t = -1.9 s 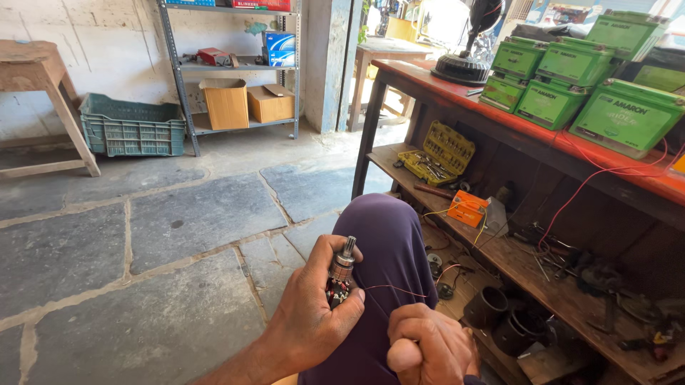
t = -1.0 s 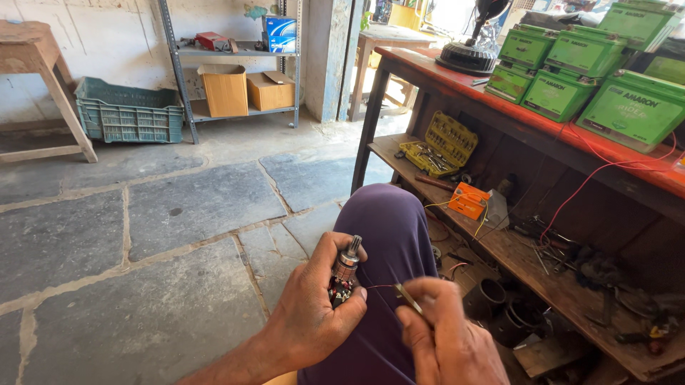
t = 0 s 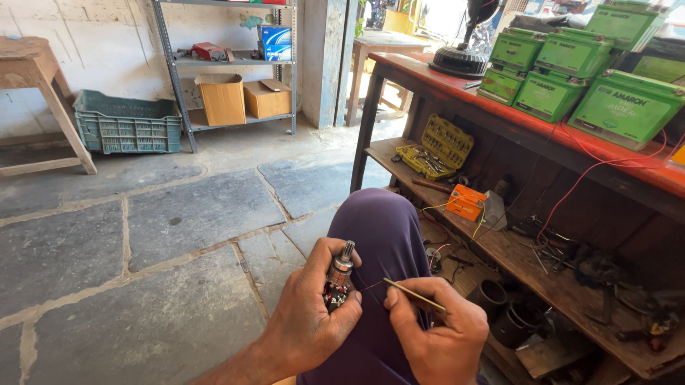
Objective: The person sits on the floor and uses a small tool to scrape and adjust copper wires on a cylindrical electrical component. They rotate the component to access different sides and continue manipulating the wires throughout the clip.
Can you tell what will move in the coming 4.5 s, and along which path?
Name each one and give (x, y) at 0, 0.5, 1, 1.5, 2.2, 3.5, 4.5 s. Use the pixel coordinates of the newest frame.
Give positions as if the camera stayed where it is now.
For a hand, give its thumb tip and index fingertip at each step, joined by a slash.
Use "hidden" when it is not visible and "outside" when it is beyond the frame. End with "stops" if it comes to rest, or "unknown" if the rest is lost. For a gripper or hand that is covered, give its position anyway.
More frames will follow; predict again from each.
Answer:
small motor armature with copper wire: (338, 281) (339, 280) (335, 279) (334, 280) (330, 277) (329, 276) (328, 270)
flat brass-colored scraper blade: (415, 296) (405, 294) (401, 288) (401, 297) (400, 291) (400, 297) (407, 281)
right hand: (394, 289)/(397, 284) (384, 292)/(388, 285) (381, 288)/(387, 282) (382, 294)/(391, 296) (381, 293)/(387, 292) (381, 297)/(388, 296) (388, 283)/(396, 281)

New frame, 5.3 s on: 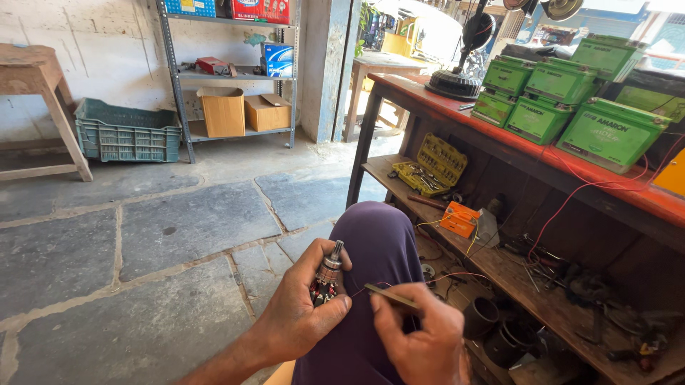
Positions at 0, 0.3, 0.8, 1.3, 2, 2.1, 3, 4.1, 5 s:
small motor armature with copper wire: (326, 278) (326, 279) (317, 274) (329, 295) (357, 341) (343, 316) (357, 327) (312, 282) (313, 283)
flat brass-colored scraper blade: (394, 298) (397, 299) (482, 333) (418, 366) (432, 305) (438, 307) (432, 299) (406, 291) (402, 291)
left hand: (344, 301)/(345, 269) (346, 302)/(346, 271) (336, 295)/(341, 261) (341, 318)/(357, 290) (370, 347)/(377, 311) (372, 328)/(365, 289) (376, 338)/(371, 302) (355, 290)/(332, 264) (355, 294)/(333, 270)
right hand: (379, 298)/(386, 295) (380, 300)/(385, 298) (463, 312)/(474, 312) (374, 323)/(386, 306) (402, 319)/(406, 329) (400, 316)/(399, 327) (397, 316)/(404, 324) (397, 296)/(406, 277) (394, 289)/(406, 285)

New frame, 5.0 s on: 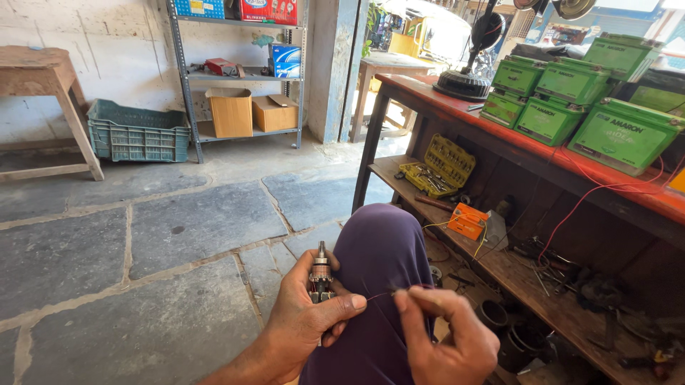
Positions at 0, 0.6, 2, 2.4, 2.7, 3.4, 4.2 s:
flat brass-colored scraper blade: (409, 294) (408, 294) (395, 288) (395, 285) (402, 281) (383, 288) (409, 278)
right hand: (401, 292)/(414, 288) (397, 293)/(409, 291) (387, 302)/(397, 292) (391, 295)/(399, 288) (401, 287)/(409, 288) (386, 296)/(396, 298) (407, 282)/(416, 289)

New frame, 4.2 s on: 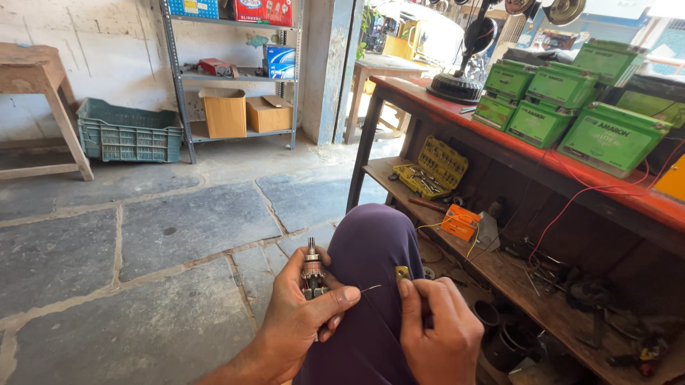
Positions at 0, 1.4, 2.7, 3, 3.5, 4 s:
small motor armature with copper wire: (312, 280) (313, 283) (342, 353) (319, 308) (323, 292) hidden
flat brass-colored scraper blade: (404, 277) (398, 280) (411, 303) (412, 304) (414, 308) (429, 341)
left hand: (354, 290)/(332, 263) (356, 291)/(332, 266) (356, 324)/(346, 320) (361, 308)/(339, 282) (362, 308)/(348, 279) (357, 353)/(343, 347)
right hand: (402, 281)/(411, 288) (393, 288)/(400, 294) (403, 297)/(403, 281) (429, 301)/(419, 285) (394, 332)/(406, 324) (396, 355)/(411, 347)

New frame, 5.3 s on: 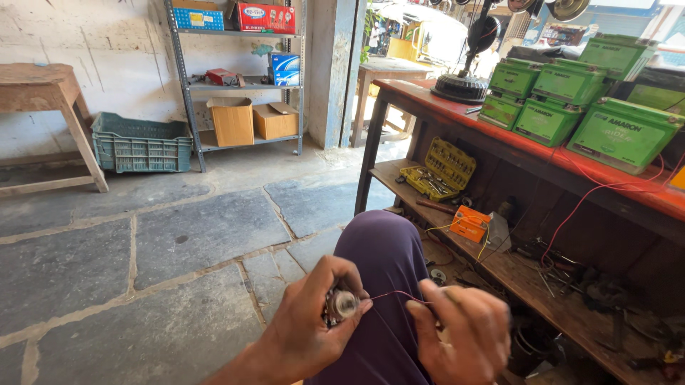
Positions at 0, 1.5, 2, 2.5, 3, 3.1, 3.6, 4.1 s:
small motor armature with copper wire: (338, 307) (360, 319) (349, 305) stops
flat brass-colored scraper blade: hidden (403, 306) (381, 298) (395, 298) (394, 301) (407, 296) (378, 308) (400, 311)
right hand: (415, 296)/(429, 281) (395, 307)/(419, 293) (388, 308)/(398, 305) (396, 308)/(404, 301) (395, 312)/(401, 305) (401, 309)/(405, 306) (387, 320)/(393, 312) (405, 305)/(422, 274)

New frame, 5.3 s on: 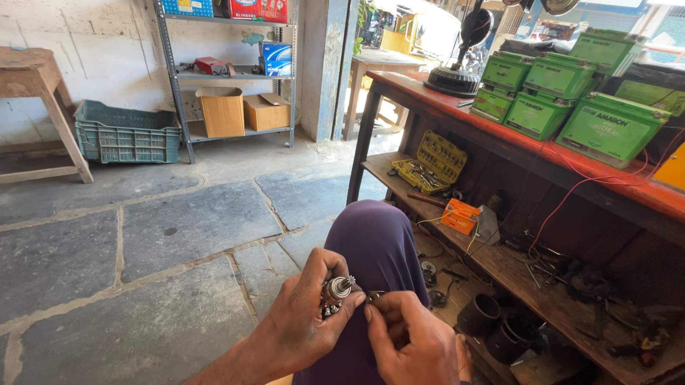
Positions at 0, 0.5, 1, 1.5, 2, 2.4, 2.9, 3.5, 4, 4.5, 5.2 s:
small motor armature with copper wire: (334, 295) (331, 301) (339, 300) (340, 298) (336, 295) (327, 286) (322, 278) stops
flat brass-colored scraper blade: (376, 298) (385, 300) (400, 288) (384, 290) (422, 328) (382, 291) (374, 288) (369, 293) (378, 286) (411, 275) (404, 278)
left hand: (361, 298)/(344, 278) (358, 302)/(340, 282) (361, 303)/(346, 285) (361, 303)/(348, 283) (360, 301)/(347, 281) (355, 294)/(338, 273) stops
right hand: (371, 312)/(382, 305) (383, 309)/(389, 302) (396, 295)/(403, 298) (388, 295)/(397, 295) (441, 324)/(433, 308) (383, 306)/(393, 289) (376, 299)/(385, 291) (379, 304)/(389, 292) (382, 298)/(392, 289) (402, 289)/(413, 279) (398, 290)/(409, 280)

